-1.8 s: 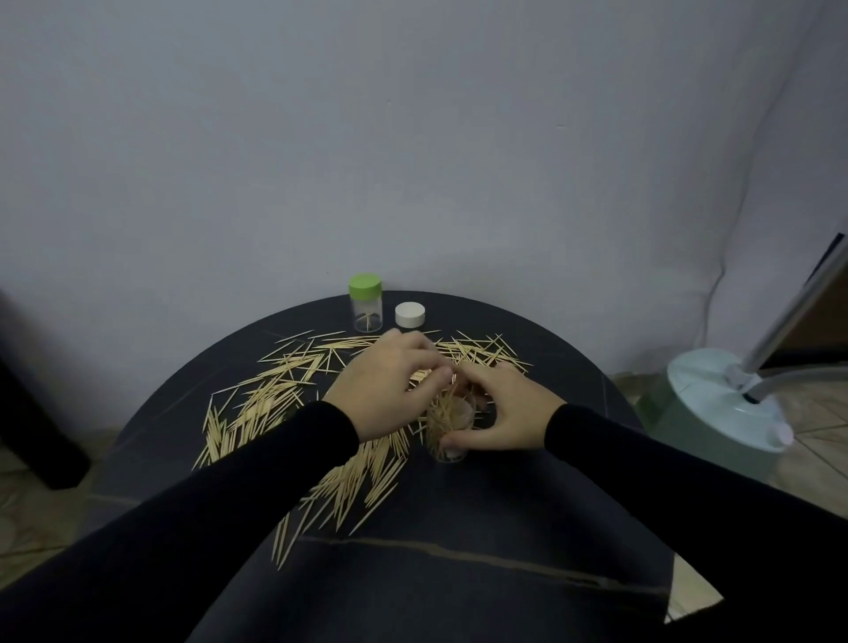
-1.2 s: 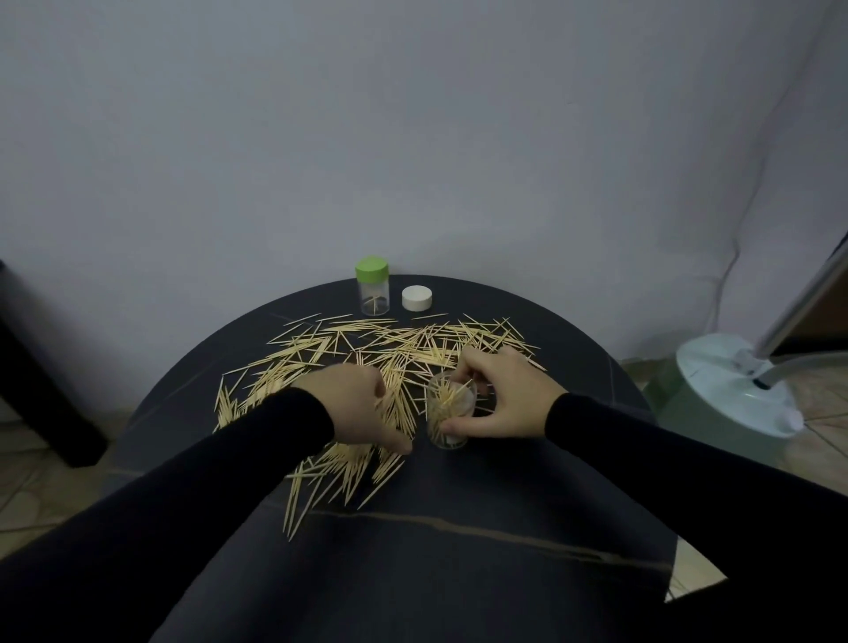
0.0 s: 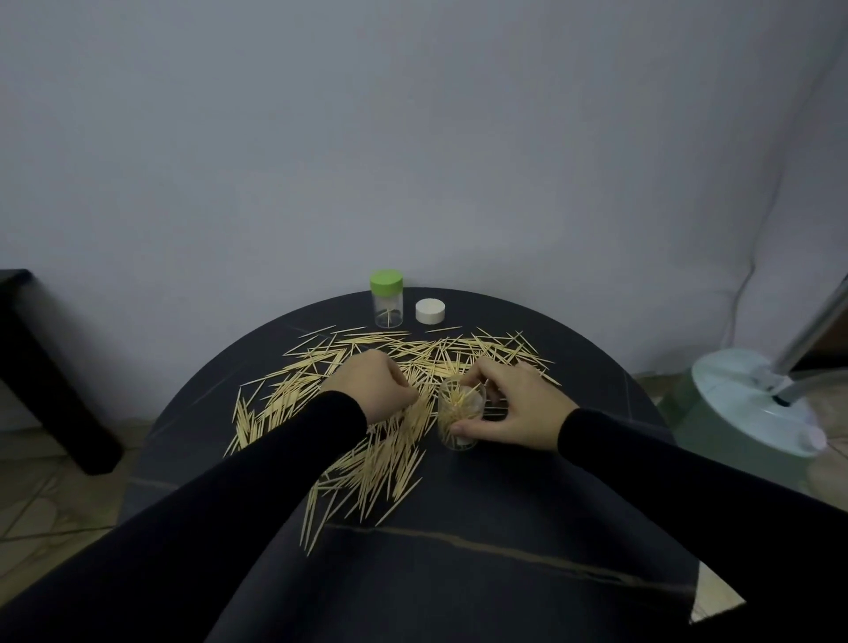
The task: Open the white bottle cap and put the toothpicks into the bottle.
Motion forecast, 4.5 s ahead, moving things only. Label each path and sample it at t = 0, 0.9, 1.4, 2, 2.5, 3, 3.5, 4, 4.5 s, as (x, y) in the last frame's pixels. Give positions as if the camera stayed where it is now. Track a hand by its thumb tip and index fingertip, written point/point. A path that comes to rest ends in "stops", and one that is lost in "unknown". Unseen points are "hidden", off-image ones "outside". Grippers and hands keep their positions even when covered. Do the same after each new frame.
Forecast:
small bunch of toothpicks: (419, 400) (462, 355) (469, 380) (480, 392) hidden hidden hidden hidden hidden
left hand: (417, 387)/(408, 392) (470, 358)/(473, 368) (476, 385)/(472, 383) (497, 387)/(498, 364) (479, 367)/(471, 369) (478, 359)/(477, 366) (463, 381)/(454, 385) (494, 396)/(483, 399) (436, 402)/(400, 395)

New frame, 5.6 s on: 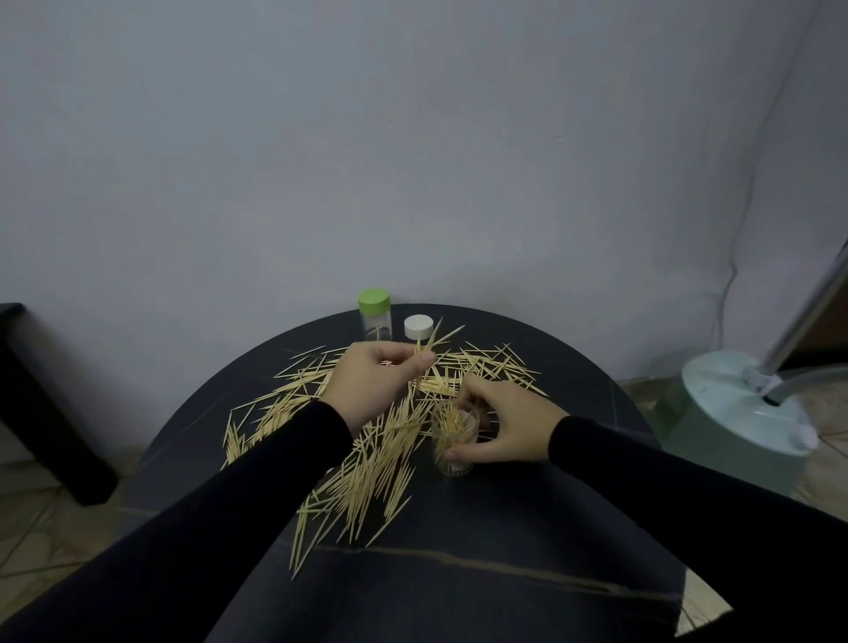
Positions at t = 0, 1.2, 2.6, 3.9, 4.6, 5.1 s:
small bunch of toothpicks: (429, 346) (459, 406) hidden hidden hidden hidden
loose pile of toothpicks: (481, 363) (481, 363) (475, 370) (459, 393) (468, 402) (447, 398)
left hand: (436, 350)/(436, 352) (493, 416)/(477, 390) (452, 402)/(433, 366) (436, 395)/(433, 375) (435, 404)/(439, 378) (419, 393)/(419, 377)
right hand: (446, 453)/(454, 411) (445, 447)/(439, 399) (491, 368)/(524, 345) (468, 369)/(471, 361) (476, 434)/(477, 387) (464, 409)/(459, 395)

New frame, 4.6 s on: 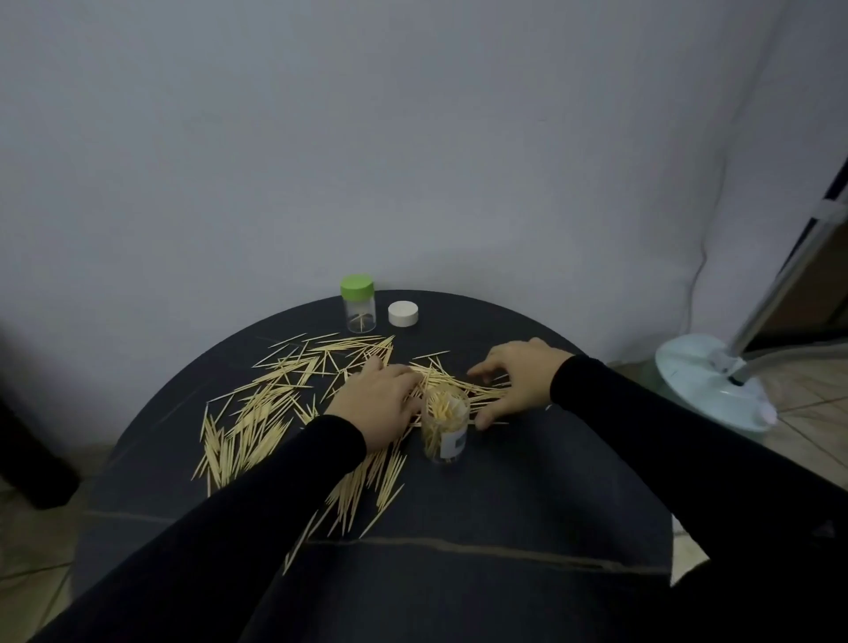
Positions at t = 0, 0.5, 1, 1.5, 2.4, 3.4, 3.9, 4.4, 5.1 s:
loose pile of toothpicks: (457, 388) (436, 384) (478, 398) (478, 398) (467, 393) (453, 389) stops
small bunch of toothpicks: hidden hidden hidden hidden hidden (407, 374) (410, 347) (423, 343) (438, 372)
small bunch of toothpicks: hidden hidden hidden hidden hidden (468, 380) (466, 356) (448, 355) (452, 386)
left hand: (424, 391)/(427, 365) (408, 380)/(407, 364) (424, 401)/(448, 372) (447, 413)/(470, 378) (441, 391)/(449, 382) (418, 372)/(416, 365) (412, 349)/(416, 352) (430, 344)/(438, 343) (443, 374)/(454, 371)
right hand: (467, 420)/(464, 373) (454, 395)/(447, 381) (544, 405)/(500, 375) (520, 390)/(520, 387) (472, 412)/(478, 382) (470, 373)/(464, 373) (458, 360)/(456, 362) (444, 363)/(437, 357) (446, 394)/(445, 384)

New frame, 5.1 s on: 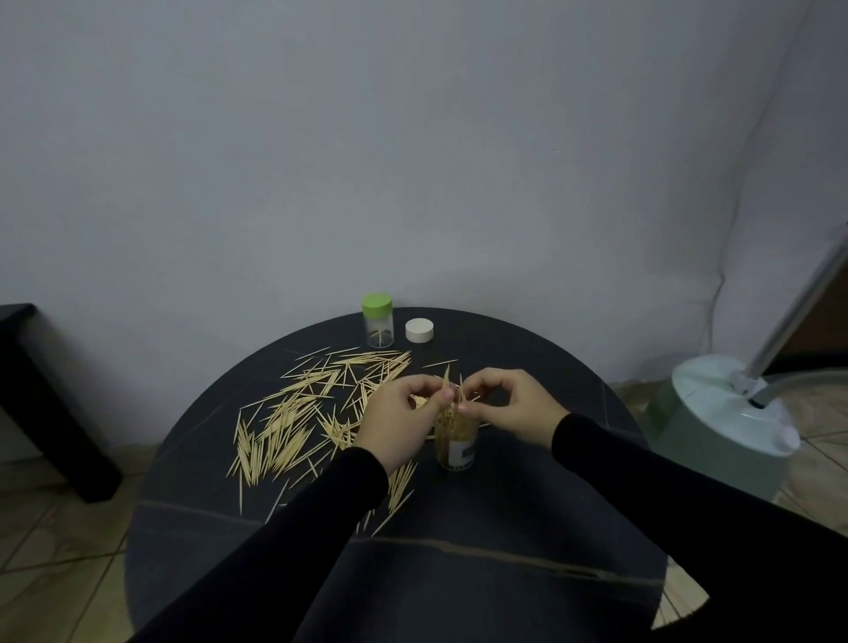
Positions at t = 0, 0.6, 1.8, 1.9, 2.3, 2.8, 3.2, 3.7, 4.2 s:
left hand: (451, 389)/(461, 386) (450, 393)/(456, 366) (461, 414)/(472, 395) (455, 408)/(471, 382) (450, 403)/(455, 390) (418, 386)/(421, 374) (439, 425)/(439, 399) (434, 409)/(442, 391) (429, 409)/(435, 401)
right hand: (454, 407)/(453, 398) (454, 436)/(450, 399) (455, 435)/(450, 403) (455, 435)/(450, 401) (455, 437)/(450, 401) (495, 405)/(494, 383) (505, 436)/(515, 432) (473, 411)/(467, 382) (476, 404)/(472, 411)

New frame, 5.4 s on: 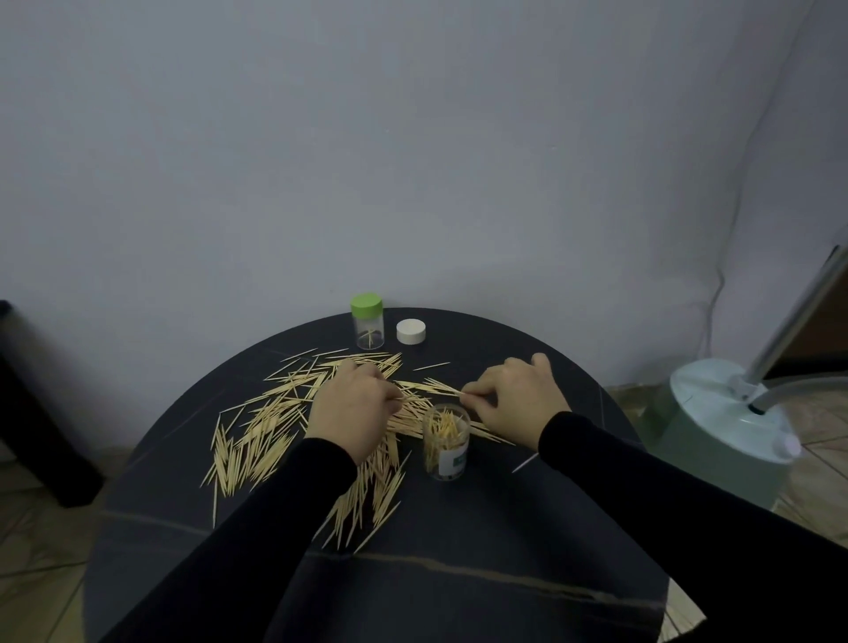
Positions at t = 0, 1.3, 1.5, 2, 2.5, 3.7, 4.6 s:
open clear toothpick bottle: (447, 444) (447, 444) (447, 444) (447, 444) (444, 446) (430, 439) (432, 446)
small bunch of toothpicks: (401, 395) (435, 383) (433, 385) (430, 393) hidden hidden hidden
small bunch of toothpicks: (457, 392) (453, 368) (447, 376) (447, 412) hidden hidden hidden
left hand: (407, 390)/(408, 379) (440, 386)/(444, 395) (441, 384)/(445, 381) (445, 401)/(448, 397) (403, 414)/(435, 366) (450, 466)/(455, 389) (444, 446)/(421, 380)
right hand: (461, 386)/(456, 385) (455, 378)/(445, 372) (452, 387)/(441, 382) (443, 416)/(441, 404) (443, 452)/(433, 397) (429, 452)/(423, 411) (431, 451)/(427, 415)

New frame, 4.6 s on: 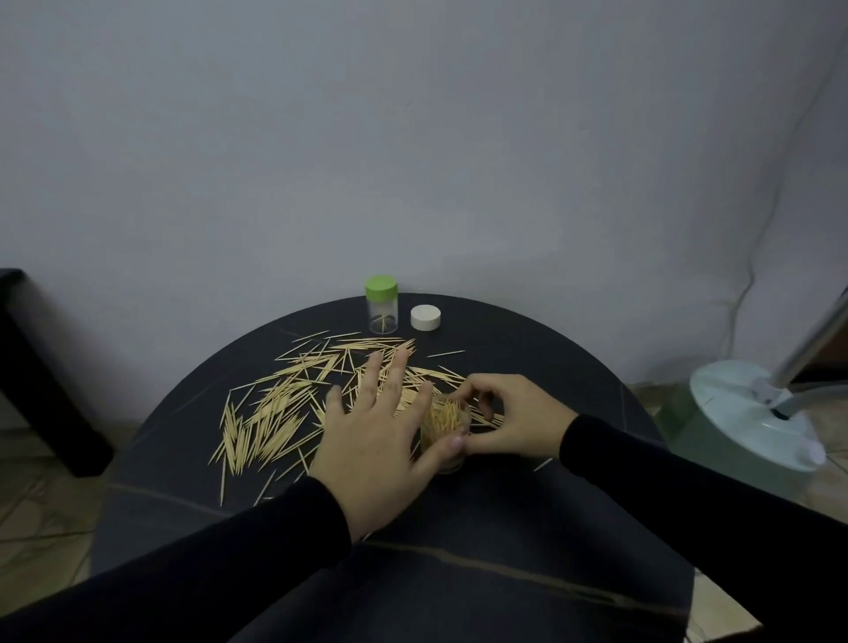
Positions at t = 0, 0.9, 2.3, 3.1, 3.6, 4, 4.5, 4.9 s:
small bunch of toothpicks: hidden hidden hidden hidden hidden (392, 390) (433, 366) (442, 405)
small bunch of toothpicks: hidden hidden hidden hidden hidden (463, 379) (457, 350) (455, 401)
left hand: (462, 435)/(438, 366) (466, 408)/(452, 364) (419, 437)/(403, 431) (394, 428)/(382, 427) (399, 417)/(385, 423) (397, 374)/(397, 380) (432, 363)/(439, 362) (442, 398)/(444, 397)
right hand: (446, 439)/(442, 402) (469, 461)/(453, 400) (468, 418)/(471, 413) (480, 416)/(477, 407) (470, 407)/(467, 407) (465, 373)/(461, 371) (451, 360)/(444, 348) (447, 397)/(439, 389)

